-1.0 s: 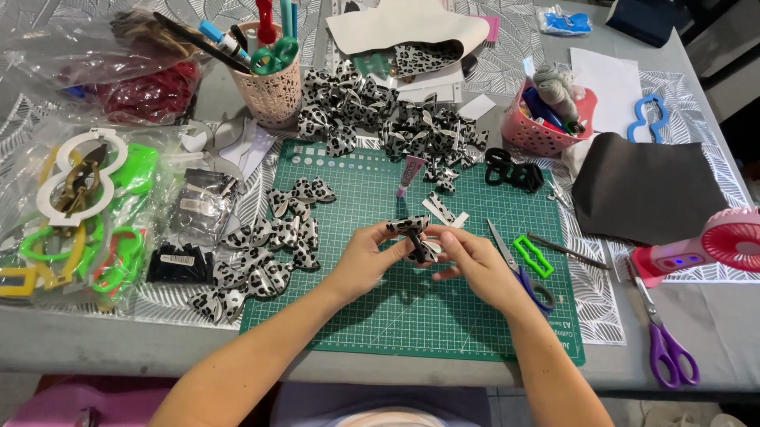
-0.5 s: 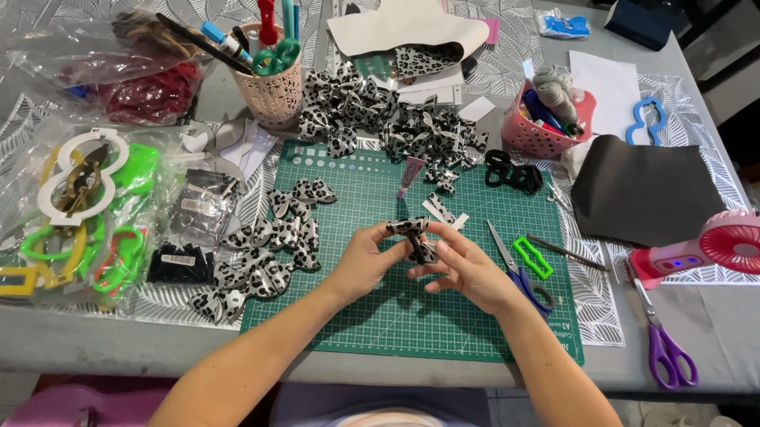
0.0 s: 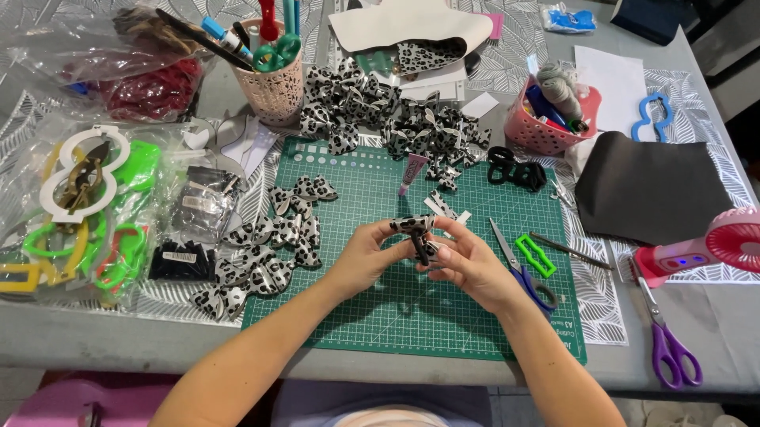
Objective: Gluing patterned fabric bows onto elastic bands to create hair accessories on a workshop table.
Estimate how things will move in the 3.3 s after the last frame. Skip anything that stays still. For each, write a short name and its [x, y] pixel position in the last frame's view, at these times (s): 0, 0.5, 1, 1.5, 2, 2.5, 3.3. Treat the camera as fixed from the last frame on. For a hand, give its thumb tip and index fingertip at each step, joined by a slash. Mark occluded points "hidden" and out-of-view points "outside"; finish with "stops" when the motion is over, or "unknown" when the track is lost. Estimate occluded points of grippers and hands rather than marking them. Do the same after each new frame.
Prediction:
leopard-print bow with black elastic band: [418, 235] [420, 233] [419, 233] [416, 239] [435, 85] hidden hidden
leopard-print fabric bow: [287, 202] [287, 202] [287, 202] [287, 202] [287, 202] [340, 230] [425, 275]
left hand: [423, 245]/[427, 230] [428, 250]/[425, 212] [418, 238]/[415, 222] [423, 247]/[418, 232] [421, 258]/[422, 254] [288, 195]/[270, 189] [412, 268]/[411, 271]
right hand: [437, 250]/[424, 223] [430, 258]/[448, 208] [428, 255]/[447, 214] [421, 256]/[433, 221] [449, 93]/[460, 76] [440, 104]/[453, 87] [474, 268]/[473, 259]

